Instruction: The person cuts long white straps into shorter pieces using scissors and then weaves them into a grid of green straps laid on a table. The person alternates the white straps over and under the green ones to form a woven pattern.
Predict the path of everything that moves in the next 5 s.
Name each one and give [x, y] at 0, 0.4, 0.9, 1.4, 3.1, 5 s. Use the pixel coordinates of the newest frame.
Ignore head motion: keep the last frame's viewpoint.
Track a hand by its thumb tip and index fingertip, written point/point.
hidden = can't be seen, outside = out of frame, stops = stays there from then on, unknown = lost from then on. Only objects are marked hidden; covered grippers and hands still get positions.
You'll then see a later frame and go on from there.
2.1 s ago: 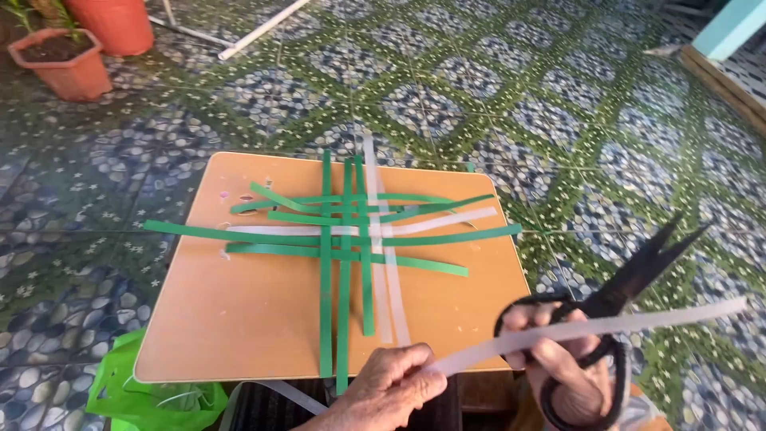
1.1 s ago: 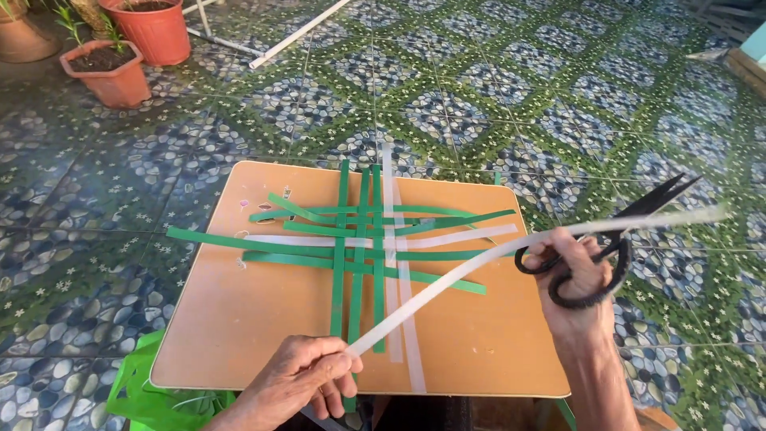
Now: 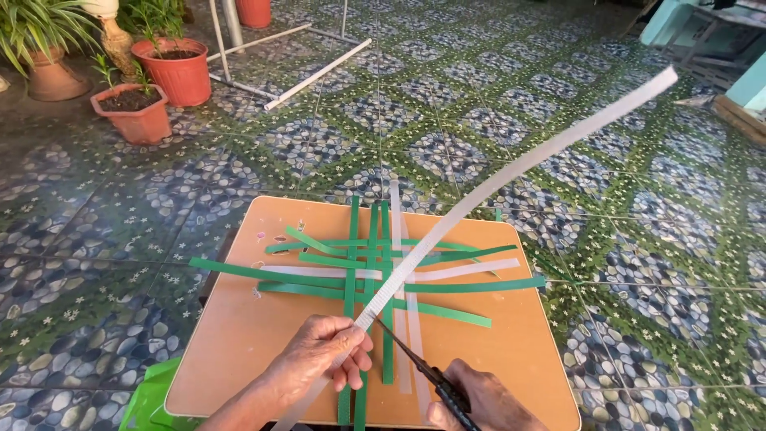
black scissors: [431, 374] [416, 375] [450, 391] [475, 278] [341, 232] hidden
white strap piece: [461, 211] [455, 215] [446, 232] [421, 245] [344, 296] [342, 293]
left hand: [362, 330]/[367, 352] [368, 340]/[373, 362] [323, 354]/[325, 383] [303, 406]/[282, 427] [334, 421]/[334, 426] [337, 376]/[328, 399]
right hand: [428, 396]/[447, 398] [405, 397]/[432, 400] [457, 414]/[471, 424] [454, 307]/[461, 306] [342, 264]/[352, 243] outside

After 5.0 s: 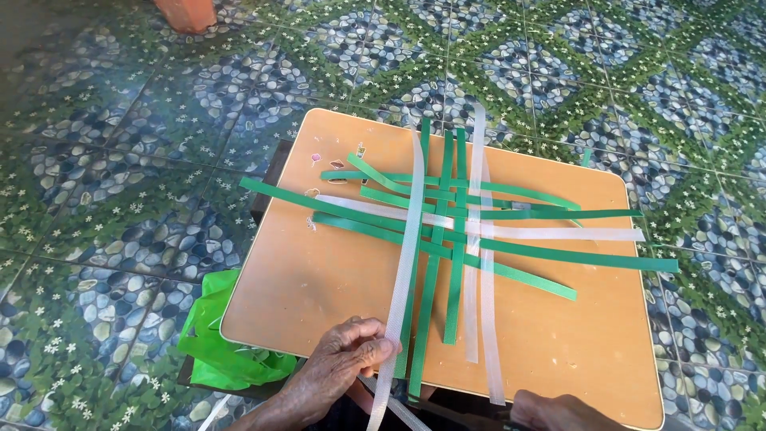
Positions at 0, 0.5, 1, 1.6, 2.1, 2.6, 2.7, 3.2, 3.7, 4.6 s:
black scissors: hidden hidden [430, 413] [421, 420] [421, 419] [435, 411] [452, 411] outside outside outside
white strap piece: [409, 245] [406, 246] [397, 248] [406, 252] [415, 254] [480, 256] [509, 261] [662, 298] [730, 325] outside
left hand: [396, 340]/[385, 363] [385, 347]/[395, 353] [373, 348]/[378, 365] [382, 362]/[391, 368] [391, 364]/[394, 377] [438, 364]/[443, 375] [464, 365]/[467, 370] [571, 392]/[569, 402] [623, 380]/[633, 385] [675, 366]/[685, 375]

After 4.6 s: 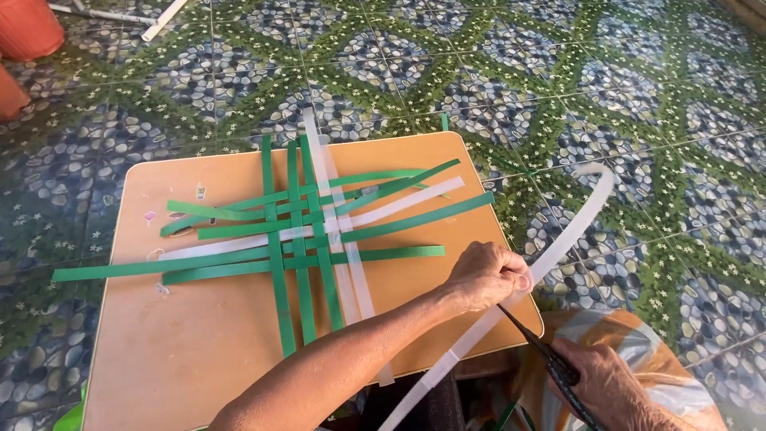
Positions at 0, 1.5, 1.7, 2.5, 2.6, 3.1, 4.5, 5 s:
black scissors: [545, 350] [560, 336] [478, 308] [601, 324] [631, 279] [402, 58] [356, 150] [368, 141]
white strap piece: [580, 221] [610, 143] [506, 113] [246, 189] [261, 218] [194, 246] [315, 225] [305, 279]
long white strap: hidden [316, 399] [316, 399] outside outside [291, 268] [310, 310] [299, 320]
left hand: [521, 281]/[529, 285] [505, 243]/[518, 261] [393, 248]/[404, 274] [243, 370]/[275, 371] [254, 374]/[288, 370] [233, 365]/[260, 374] [238, 411]/[272, 385] [223, 426]/outside
right hand: [560, 376]/[563, 376] [513, 359]/[504, 349] [429, 328]/[447, 308] [534, 369]/[539, 387] [526, 341]/[541, 324] [344, 110]/[358, 134] [308, 216]/[274, 188] [309, 179]/[301, 180]

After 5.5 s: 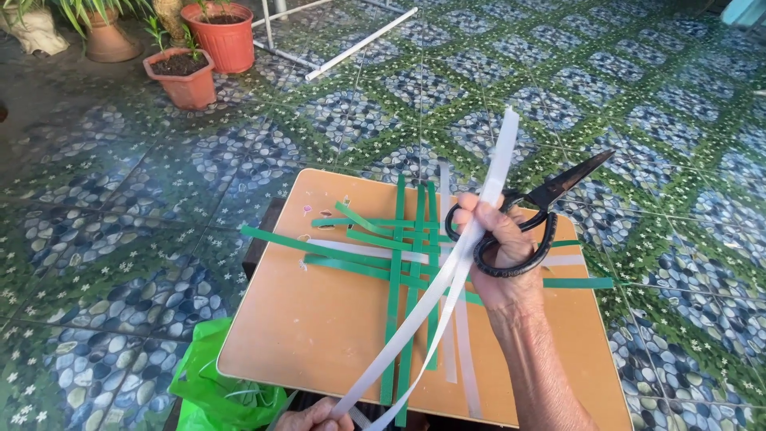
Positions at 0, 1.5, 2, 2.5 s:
black scissors: [541, 198] [697, 314] outside [670, 336]
white strap piece: [429, 299] [544, 339] [568, 426] [555, 412]
long white strap: [443, 321] [545, 356] outside [566, 421]
left hand: [339, 418]/outside [367, 409]/[376, 415] outside outside
right hand: [484, 209]/[468, 202] [697, 278]/[736, 263] [692, 386]/[704, 390] [635, 332]/[627, 343]

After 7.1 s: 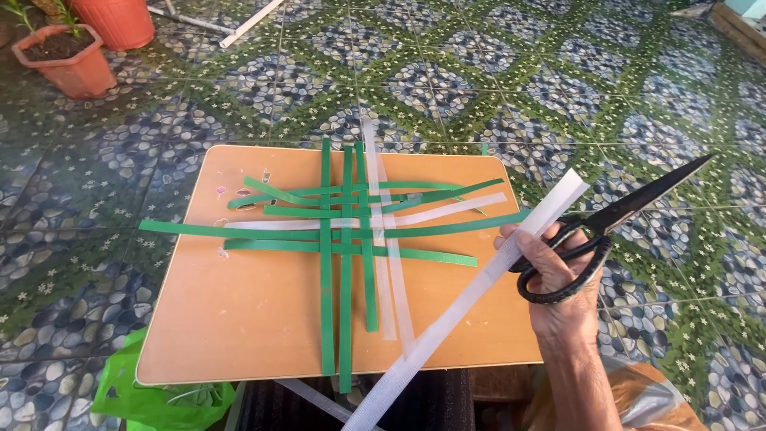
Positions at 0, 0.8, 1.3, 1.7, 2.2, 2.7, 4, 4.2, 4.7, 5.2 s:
black scissors: [598, 223] [672, 234] [661, 262] [664, 278] [695, 305] [730, 397] [451, 226] [451, 221] [505, 314] [459, 356]
white strap piece: [461, 305] [492, 313] [485, 327] [509, 340] [506, 321] [588, 296] [426, 117] [424, 88] [449, 57] [436, 110]
long white strap: [455, 315] [487, 320] [480, 332] [503, 345] [565, 310] [601, 313] [452, 151] [447, 144] [423, 135] [424, 149]
right hand: [515, 230]/[536, 229] [588, 231]/[620, 252] [588, 255]/[611, 258] [605, 270]/[632, 271] [682, 283]/[661, 302] outside/[761, 409] [393, 262]/[417, 245] [388, 252]/[418, 240] [523, 374]/[485, 346] [458, 387]/[464, 386]

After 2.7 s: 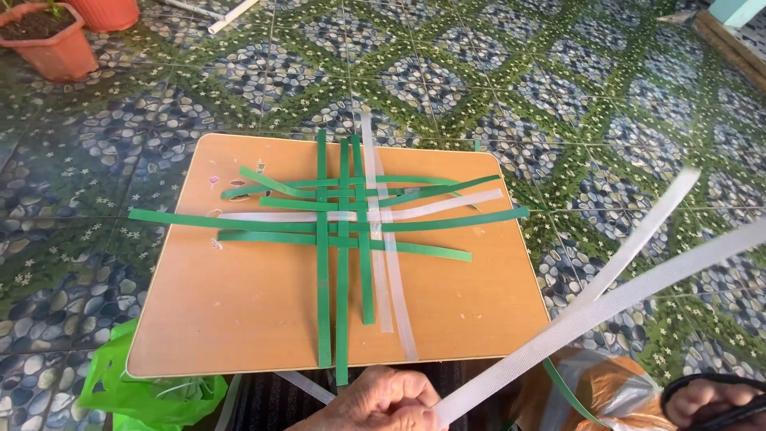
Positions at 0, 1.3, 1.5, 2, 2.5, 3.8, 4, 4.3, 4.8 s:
black scissors: [712, 389] [465, 221] [465, 215] [513, 308] [462, 349] [474, 380] [477, 384] [467, 390] [469, 402]
white strap piece: [592, 291] [443, 112] [443, 82] [468, 52] [451, 105] [423, 149] [462, 159] [455, 163] [461, 185]
long white strap: [604, 308] [467, 146] [464, 139] [438, 130] [437, 143] [443, 180] [475, 184] [474, 182] [476, 204]
left hand: [439, 415]/[428, 429] [374, 313]/[381, 324] [386, 286]/[392, 304] [370, 247]/[377, 260] [396, 251]/[400, 256] [425, 305]/[421, 317] [437, 311]/[429, 325] [446, 322]/[451, 337] [458, 340]/[455, 355]
right hand: [765, 403]/[740, 400] [404, 255]/[431, 239] [400, 245]/[432, 234] [534, 366]/[490, 339] [461, 379]/[467, 378] [482, 393]/[493, 401] [487, 398]/[508, 398] [484, 414]/[488, 423] [483, 430]/outside

